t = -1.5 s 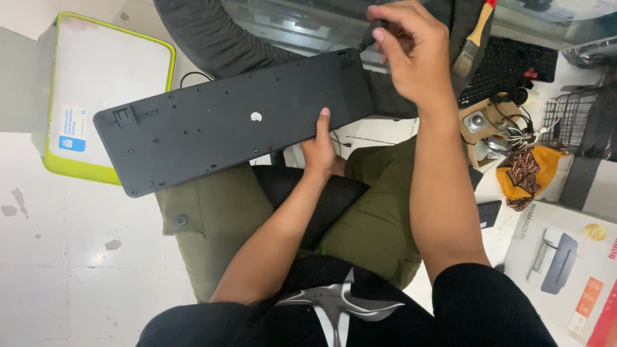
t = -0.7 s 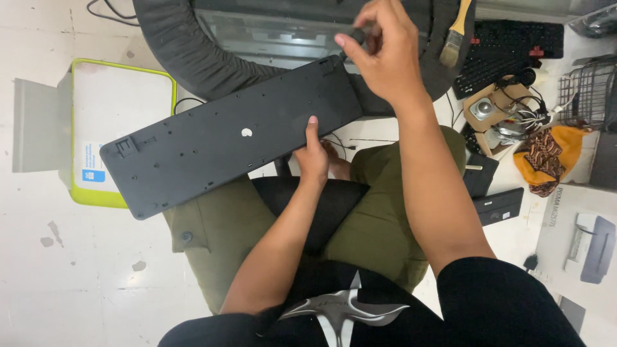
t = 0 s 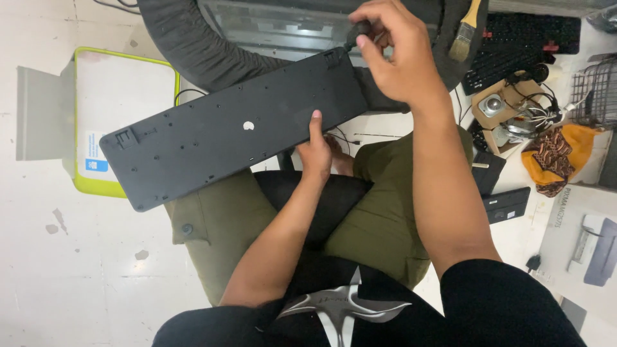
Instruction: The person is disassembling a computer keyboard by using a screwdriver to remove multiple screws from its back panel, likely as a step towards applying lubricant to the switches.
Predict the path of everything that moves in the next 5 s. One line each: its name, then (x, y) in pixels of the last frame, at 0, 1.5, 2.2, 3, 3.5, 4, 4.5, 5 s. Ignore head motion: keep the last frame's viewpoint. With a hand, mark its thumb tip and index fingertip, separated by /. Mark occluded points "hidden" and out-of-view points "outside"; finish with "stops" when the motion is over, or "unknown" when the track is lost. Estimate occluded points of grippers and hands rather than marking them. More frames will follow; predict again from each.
black keyboard with white sticker remnant: (234, 129) (235, 133) (235, 134) (234, 133) (235, 135) (243, 139) (242, 143) (247, 139)
black-handled screwdriver: (358, 34) (347, 37) (350, 39) (353, 39) (351, 34) outside outside outside
left hand: (315, 114)/(303, 110) (316, 113)/(309, 112) (316, 114)/(310, 112) (316, 115)/(310, 113) (316, 114)/(308, 114) (322, 119)/(315, 116) (322, 121)/(314, 116) (322, 120)/(309, 118)
right hand: (359, 34)/(352, 22) (355, 25)/(347, 12) (358, 26)/(358, 16) (352, 24)/(374, 26) (347, 27)/(352, 13) outside outside outside

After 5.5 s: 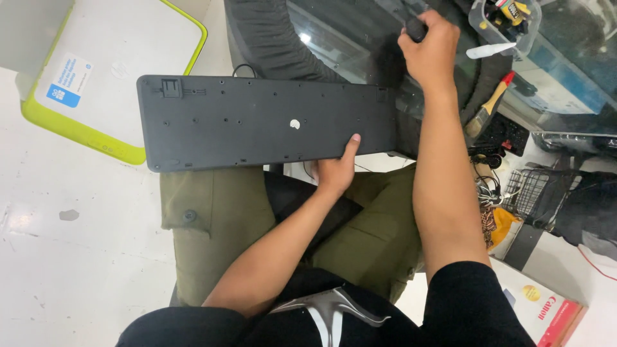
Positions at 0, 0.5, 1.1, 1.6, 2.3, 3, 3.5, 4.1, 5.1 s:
black-handled screwdriver: (415, 30) (368, 84) (357, 88) (358, 86) (387, 91) (417, 72) (389, 89) (384, 90) (375, 93)
right hand: (403, 27)/(415, 33) (356, 84)/(355, 82) (354, 92)/(350, 82) (355, 88)/(348, 83) (376, 97)/(374, 91) (405, 73)/(400, 69) (377, 93)/(375, 87) (375, 93)/(372, 88) (372, 98)/(370, 91)

